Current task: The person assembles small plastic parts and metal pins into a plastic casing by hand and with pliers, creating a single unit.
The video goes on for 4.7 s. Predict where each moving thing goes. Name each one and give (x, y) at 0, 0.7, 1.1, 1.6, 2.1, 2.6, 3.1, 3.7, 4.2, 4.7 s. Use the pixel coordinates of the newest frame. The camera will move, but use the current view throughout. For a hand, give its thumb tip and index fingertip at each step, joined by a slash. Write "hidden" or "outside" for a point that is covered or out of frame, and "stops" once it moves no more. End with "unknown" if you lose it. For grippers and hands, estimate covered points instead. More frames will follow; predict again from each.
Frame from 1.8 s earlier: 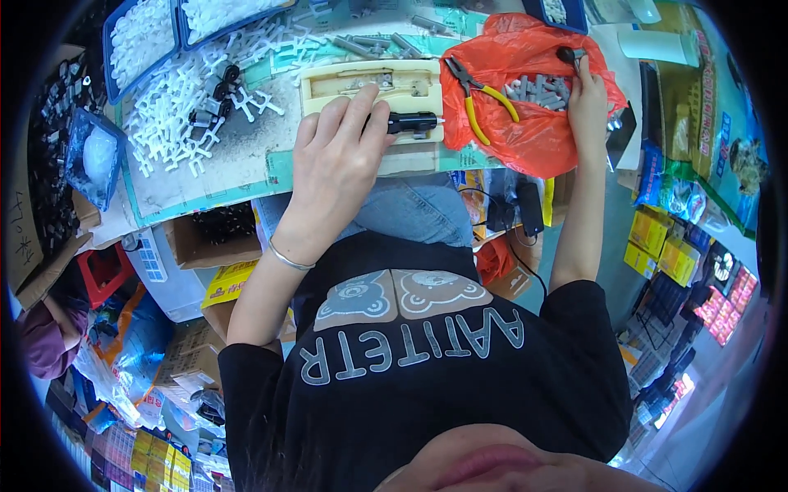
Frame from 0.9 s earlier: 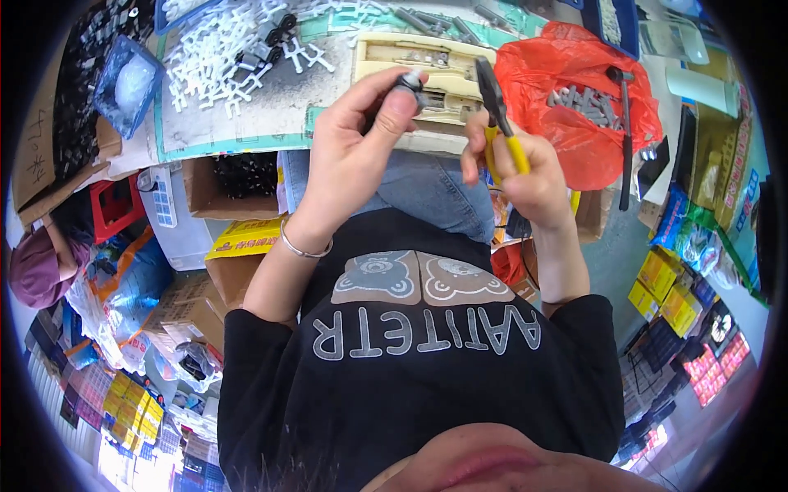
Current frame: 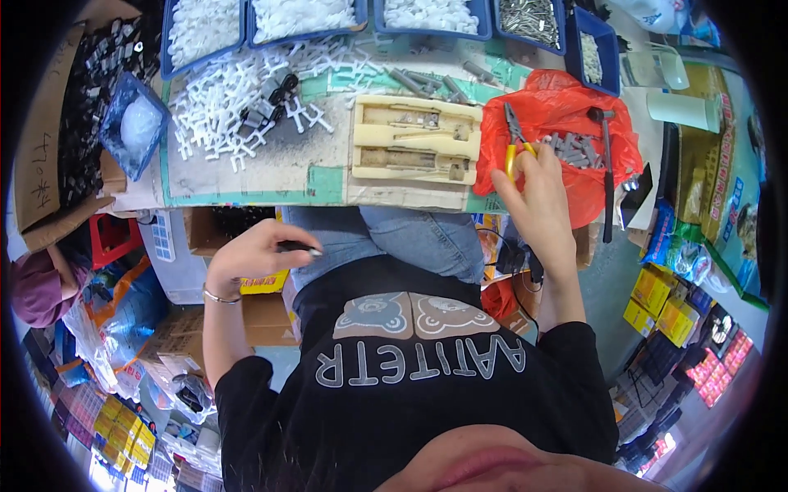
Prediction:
black plastic casing half: hidden hidden hidden hidden hidden (436, 78) (398, 157) (393, 158) (393, 158) (407, 153)
small electric motor: hidden hidden hidden hidden hidden hidden (284, 86) (267, 81) (347, 144) (374, 155)
left hand: (307, 263)/(317, 250) (294, 237)/(292, 220) (324, 244)/(321, 220) (346, 245)/(345, 219) (366, 254)/(368, 226) (415, 104)/(414, 53) (301, 114)/(294, 95) (264, 88)/(257, 72) (335, 142)/(328, 115) (365, 179)/(373, 157)
right hand: (501, 174)/(518, 175) outside outside unknown

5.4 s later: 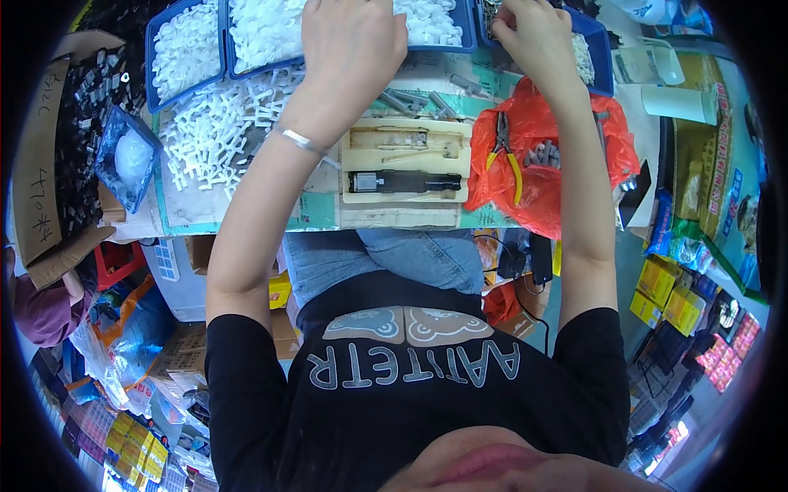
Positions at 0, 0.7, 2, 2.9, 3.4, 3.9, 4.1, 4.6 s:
small white plastic gear: hidden (450, 95) (386, 178) stops
small white plastic gear: hidden hidden hidden hidden (399, 108) (409, 212) (405, 196) (401, 184)
thin metal pin: hidden hidden hidden (467, 42) (414, 111) (412, 206) (410, 188) (404, 181)
left hand: (400, 14)/(385, 22) (430, 100)/(439, 81) (395, 198)/(386, 192) (341, 34)/(340, 46) (395, 108)/(398, 99) (406, 223)/(387, 192) (401, 228)/(391, 195) (410, 241)/(407, 192)
right hand: (505, 23)/(511, 26) (466, 111)/(490, 116) (445, 118)/(467, 92) (476, 51)/(470, 35) (418, 129)/(438, 114) (426, 214)/(423, 205) (418, 205)/(418, 198) (414, 192)/(415, 186)

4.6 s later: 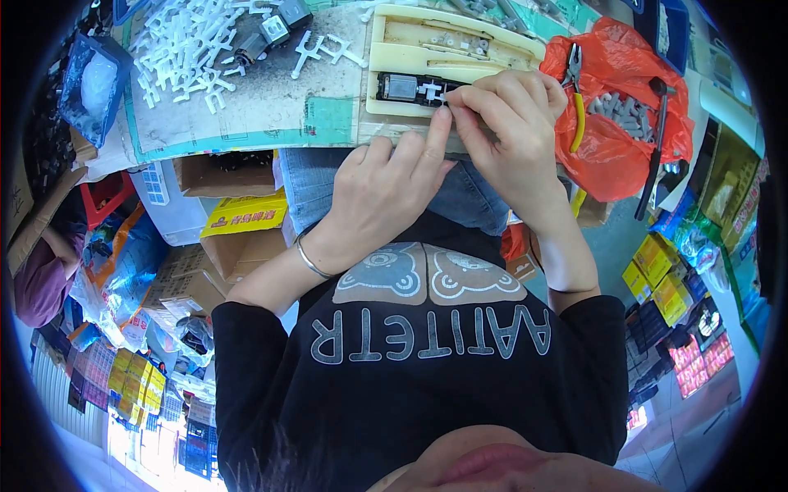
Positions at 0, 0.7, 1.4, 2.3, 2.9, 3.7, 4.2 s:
small white plastic gear: hidden hidden hidden hidden outside (510, 49) (485, 87)
thin metal pin: hidden hidden hidden hidden hidden (529, 58) (486, 74)
left hand: (439, 168)/(447, 108) (430, 122)/(431, 96) unknown
right hand: (456, 109)/(460, 102) outside outside outside outside (529, 74)/(578, 107) (495, 104)/(503, 85)

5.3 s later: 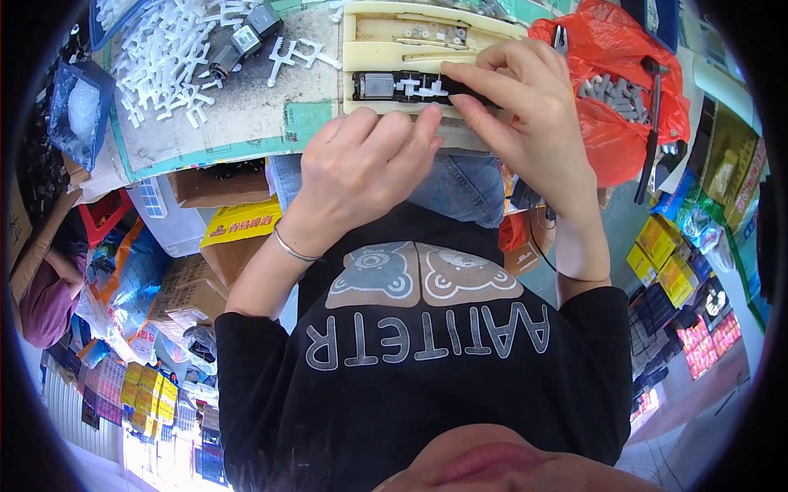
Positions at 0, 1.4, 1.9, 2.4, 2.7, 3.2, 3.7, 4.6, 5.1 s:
white forked plastic piston rod: hidden (301, 59) (349, 55) (359, 57) (340, 52) (168, 104) (70, 137) (263, 43) (373, 54)
gray plastic pump cylinder: hidden hidden hidden (655, 71) (586, 34) (468, 21) (438, 11) (400, 30) (457, 60)
left hand: (423, 142)/(439, 112) (288, 78)/(297, 35) (339, 77)/(342, 53) (345, 68)/(350, 44) (314, 68)/(315, 48) (163, 121)/(152, 105) (67, 149)/(62, 140) (216, 65)/(215, 35) (343, 67)/(340, 22)
right hand: (465, 100)/(462, 80) (610, 80)/(615, 73) (594, 66)/(611, 54) (645, 77)/(640, 74) (570, 37)/(580, 22) (455, 41)/outside (447, 35)/(444, 6) (415, 90)/(415, 6) (444, 109)/(465, 38)

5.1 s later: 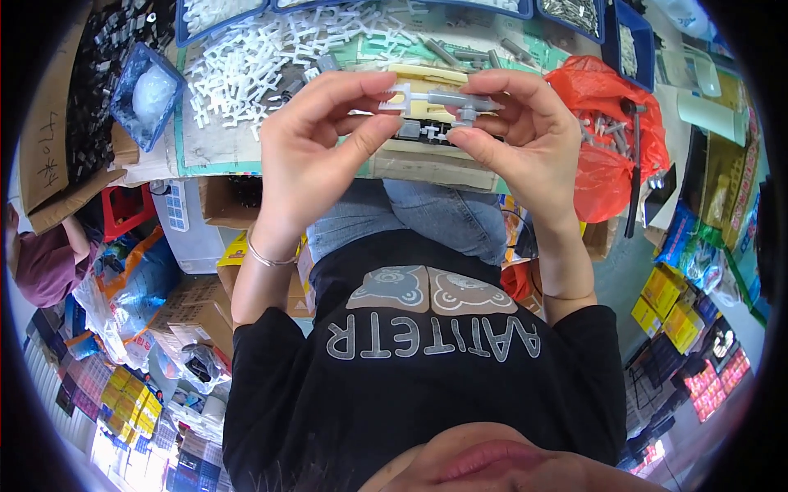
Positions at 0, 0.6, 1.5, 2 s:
white forked plastic piston rod: (409, 100) (437, 120) (473, 149) (462, 137)
gray plastic pump cylinder: (462, 106) (488, 162) (490, 147) (500, 150)
left hand: (389, 106)/(390, 76) (453, 160)/(485, 142) (450, 149)/(480, 136) (445, 142)/(450, 117)
right hand: (453, 139)/(467, 91) (473, 183)/(494, 128) (478, 171)/(494, 121) (494, 171)/(504, 138)

